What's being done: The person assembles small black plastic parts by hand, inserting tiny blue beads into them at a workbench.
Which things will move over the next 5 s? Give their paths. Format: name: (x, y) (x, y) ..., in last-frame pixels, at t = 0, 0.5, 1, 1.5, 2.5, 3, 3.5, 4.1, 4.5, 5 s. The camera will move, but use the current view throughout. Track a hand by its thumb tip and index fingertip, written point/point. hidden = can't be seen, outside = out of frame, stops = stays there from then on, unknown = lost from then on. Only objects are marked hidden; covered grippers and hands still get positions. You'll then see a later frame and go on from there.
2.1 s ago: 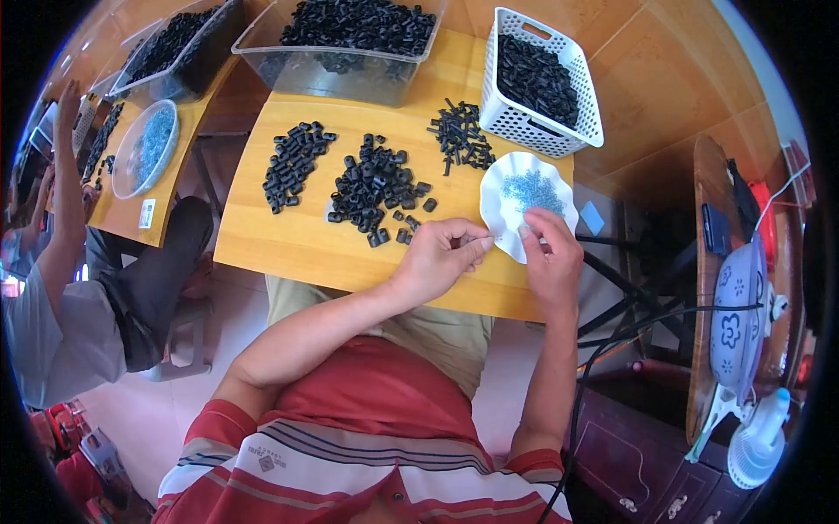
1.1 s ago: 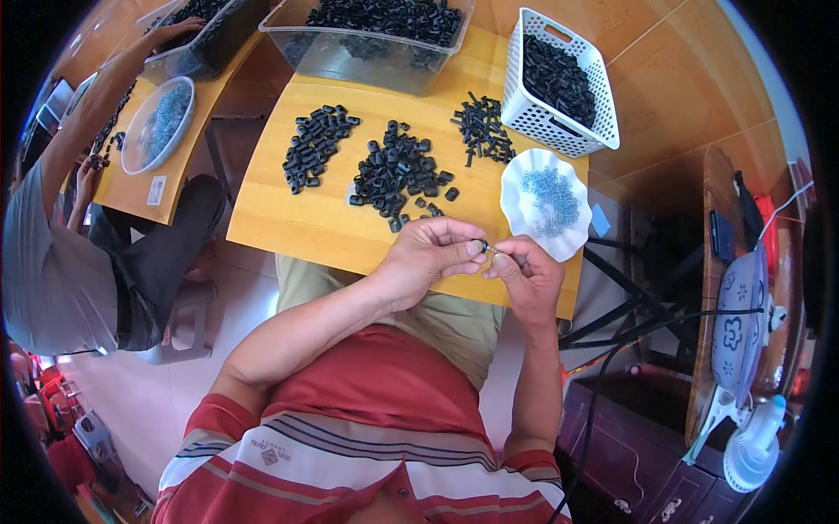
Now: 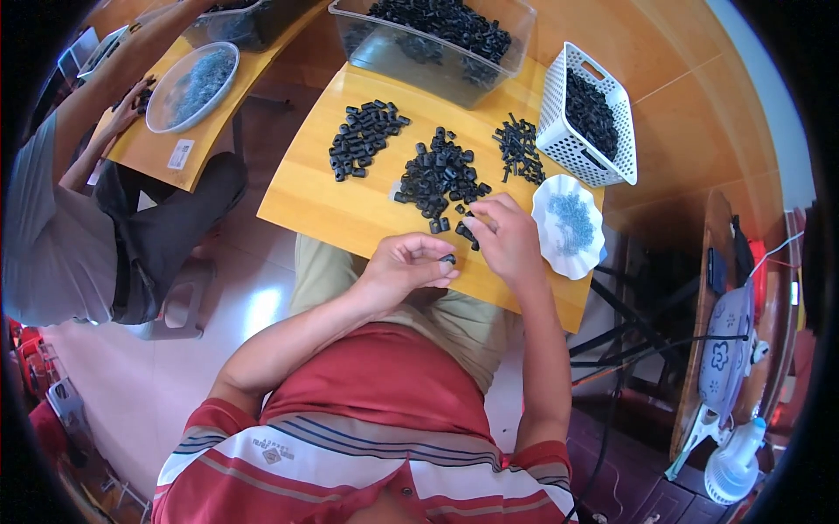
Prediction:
small black plastic cap: hidden hidden (463, 222) (454, 251) (458, 261) (457, 263) (456, 265) (463, 269) (456, 268) hidden
right hand: (474, 218)/(475, 211) (460, 210)/(461, 203) (470, 220)/(461, 213) (456, 255)/(458, 250) (457, 266)/(458, 258) (458, 266)/(456, 262) (457, 266)/(453, 262) (467, 272)/(464, 266) (459, 269)/(455, 264) (460, 270)/(452, 265)

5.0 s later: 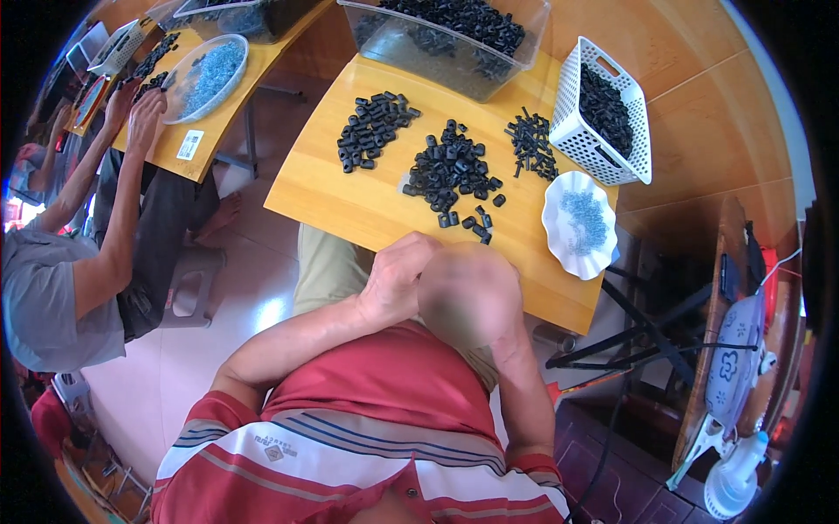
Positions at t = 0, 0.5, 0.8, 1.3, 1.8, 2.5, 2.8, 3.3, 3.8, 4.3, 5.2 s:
handful of black plastic sleeves: (478, 225) (478, 225) (478, 225) (478, 225) (478, 225) (478, 225) (474, 232) (434, 271) (431, 278) (427, 283) (414, 278)
left hand: (451, 272)/(450, 260) (453, 281)/(455, 266) (455, 289)/(459, 276) (448, 288)/(450, 266) (451, 302)/(450, 309) (437, 271)/(449, 284) (439, 254)/(463, 272) (427, 255)/(456, 264) (424, 269)/(444, 273) (421, 264)/(445, 265) (412, 258)/(433, 263)
right hand: (468, 266)/(460, 261) (467, 274)/(461, 269) (465, 277)/(466, 269) (580, 194)/(582, 188) (511, 211)/(507, 199) (501, 239)/(491, 221) (498, 250)/(482, 227) (460, 276)/(446, 258) (456, 241)/(456, 221) (441, 278)/(432, 261) (444, 251)/(441, 240)

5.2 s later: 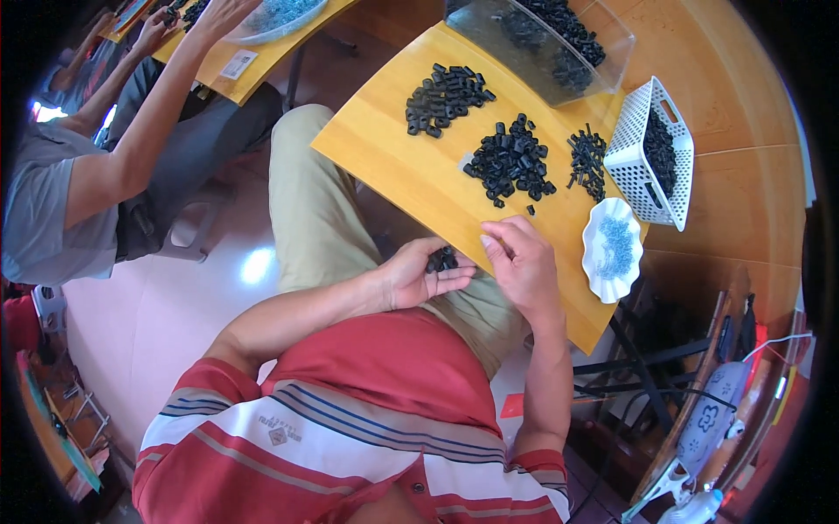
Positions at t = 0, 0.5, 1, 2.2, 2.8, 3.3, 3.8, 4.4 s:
handful of black plastic sleeves: (442, 259) (407, 246) hidden (405, 123) (390, 126) stops
black plastic sleeve: hidden hidden hidden hidden hidden (485, 203) (485, 203) (476, 238)
left hand: (446, 239)/(465, 249) (418, 212)/(415, 240) (418, 111)/(398, 123) (422, 123)/(413, 110) (408, 127)/(402, 116) (397, 138)/(393, 124) (428, 191)/(428, 181) (444, 245)/(446, 236)
right hand: (487, 241)/(487, 229) (493, 248)/(494, 239) (493, 251)/(493, 244) (502, 244)/(503, 238) (529, 219)/(531, 207) (506, 214)/(506, 195) (498, 222)/(499, 206) (471, 257)/(484, 239)

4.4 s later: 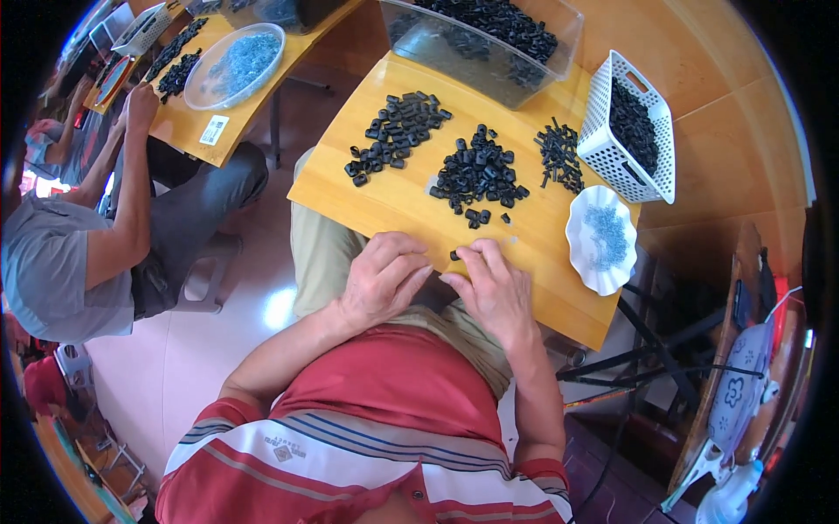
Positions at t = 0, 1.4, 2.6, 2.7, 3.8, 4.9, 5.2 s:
black plastic sleeve: (456, 255) (478, 282) (474, 279) (474, 279) (481, 285) (473, 282) (471, 275)
small black plastic cap: (506, 219) (506, 219) (506, 219) (506, 219) (506, 219) (511, 224) (501, 236)
left hand: (424, 267)/(423, 260) (466, 281)/(472, 274) (469, 287)/(479, 276) (469, 288)/(479, 276) (477, 292)/(478, 271) (472, 291)/(472, 279) (470, 281)/(471, 270)
right hand: (455, 274)/(464, 255) (484, 287)/(489, 278) (601, 243)/(596, 233) (601, 242)/(597, 233) (491, 292)/(495, 287) (504, 224)/(511, 221) (506, 244)/(507, 239)

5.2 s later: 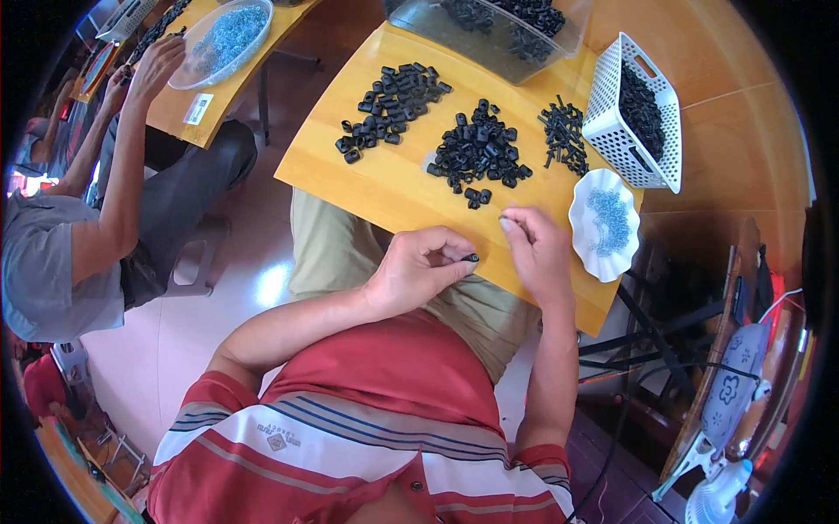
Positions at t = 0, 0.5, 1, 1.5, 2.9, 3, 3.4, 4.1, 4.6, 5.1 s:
black plastic sleeve: (469, 258) (470, 257) (468, 259) (470, 262) (471, 266) (471, 267) (473, 273) (638, 150) hidden hidden
small black plastic cap: (502, 217) (481, 256) (478, 259) (481, 261) hidden hidden hidden hidden hidden hidden
black plastic sleeve: hidden hidden hidden hidden hidden hidden hidden (526, 172) (525, 173) (519, 205)
left hand: (468, 264)/(469, 252) (466, 262)/(468, 244) (464, 265)/(464, 246) (469, 269)/(466, 249) (466, 273)/(470, 254) (465, 275)/(470, 259) (470, 281)/(476, 266) (466, 270)/(473, 245) (465, 270)/(471, 255) (471, 258)/(472, 241)
right hand: (506, 225)/(507, 220) (481, 261)/(483, 253) (476, 265)/(482, 255) (481, 266)/(485, 257) (483, 261)/(474, 258) (483, 264)/(475, 261) (482, 267)/(481, 262) (640, 155)/(641, 151) (532, 185)/(527, 168) (526, 210)/(523, 201)

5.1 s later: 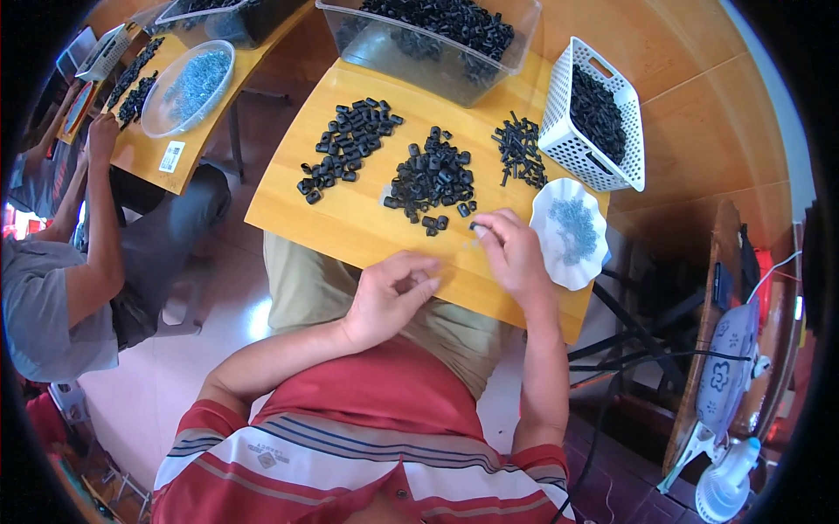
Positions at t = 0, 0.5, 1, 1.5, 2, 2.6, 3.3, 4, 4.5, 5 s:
black plastic sleeve: (475, 227) (443, 270) (442, 280) (446, 291) (448, 295) (450, 294) (452, 295) (461, 296) (455, 303) (430, 290)
tiny blue bead: hidden hidden hidden hidden hidden hidden hidden (479, 291) (462, 302) hidden
left hand: (433, 283)/(434, 266) (434, 276)/(438, 264) (438, 287)/(442, 268) (442, 297)/(448, 284) (444, 303)/(451, 291) (447, 303)/(451, 291) (449, 302)/(453, 292) (457, 303)/(461, 287) (455, 307)/(459, 291) (433, 296)/(436, 274)
right hand: (485, 230)/(481, 221) (447, 275)/(447, 268) (455, 285)/(456, 277) (528, 256)/(534, 244) (560, 239)/(561, 231) (566, 240)/(561, 225) (568, 240)/(573, 222) (491, 291)/(499, 268) (465, 300)/(473, 282) (443, 247)/(442, 229)

